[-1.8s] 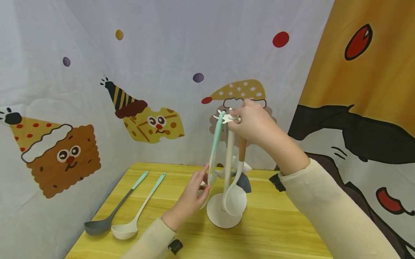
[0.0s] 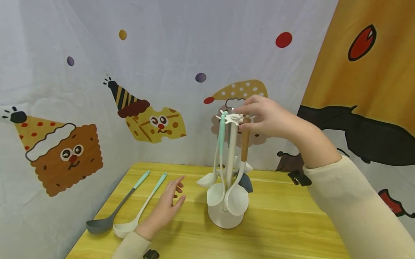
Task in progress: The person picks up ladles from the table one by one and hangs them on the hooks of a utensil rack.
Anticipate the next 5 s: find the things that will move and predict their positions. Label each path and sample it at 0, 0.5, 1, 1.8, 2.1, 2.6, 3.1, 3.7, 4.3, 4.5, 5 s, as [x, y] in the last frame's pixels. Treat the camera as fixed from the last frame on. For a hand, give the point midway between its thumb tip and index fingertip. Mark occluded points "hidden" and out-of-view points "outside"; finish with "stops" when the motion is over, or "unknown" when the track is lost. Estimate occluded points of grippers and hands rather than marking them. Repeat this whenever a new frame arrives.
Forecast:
white ladle with mint handle: [143, 209] [143, 209] [154, 190] [148, 201] [148, 201] [148, 201] [150, 200] [157, 191] [162, 184] [164, 182] [172, 178]
left hand: [186, 188] [175, 191] [159, 196] [148, 203] [147, 203] [146, 203] [147, 203] [153, 196] [161, 187] [163, 186] [172, 181]

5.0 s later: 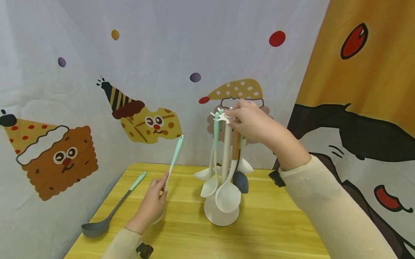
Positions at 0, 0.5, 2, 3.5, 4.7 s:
white ladle with mint handle: [167, 179] [174, 175] [186, 167] [194, 163] [200, 162]
left hand: [168, 182] [174, 178] [186, 173] [194, 170] [199, 170]

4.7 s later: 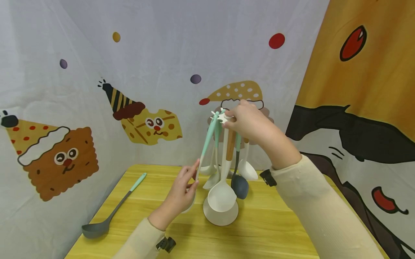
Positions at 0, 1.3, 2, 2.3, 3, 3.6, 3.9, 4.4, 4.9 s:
white ladle with mint handle: [200, 163] [209, 163] [208, 162] stops
left hand: [199, 171] [209, 171] [207, 173] [205, 174] [188, 178] [172, 181] [163, 181] [146, 189] [131, 197]

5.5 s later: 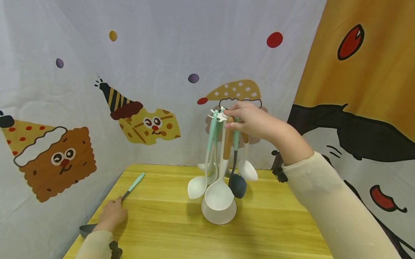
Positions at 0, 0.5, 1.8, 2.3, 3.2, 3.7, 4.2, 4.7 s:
gray ladle with mint handle: [116, 206] [117, 205] [126, 196] [142, 179] [164, 170] [172, 163] [181, 161] [188, 160]
left hand: [122, 204] [119, 206] [127, 196] [141, 182] [163, 173] [171, 169] [180, 168] [186, 169]

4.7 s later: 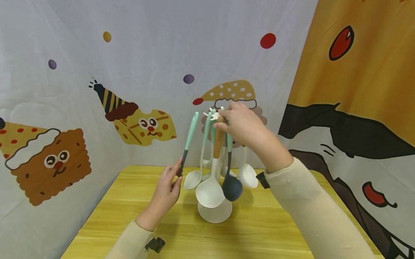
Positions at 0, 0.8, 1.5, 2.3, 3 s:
gray ladle with mint handle: [184, 160] [187, 160] [190, 158] [189, 158] [196, 158]
left hand: [182, 169] [186, 170] [188, 170] [187, 168] [194, 169]

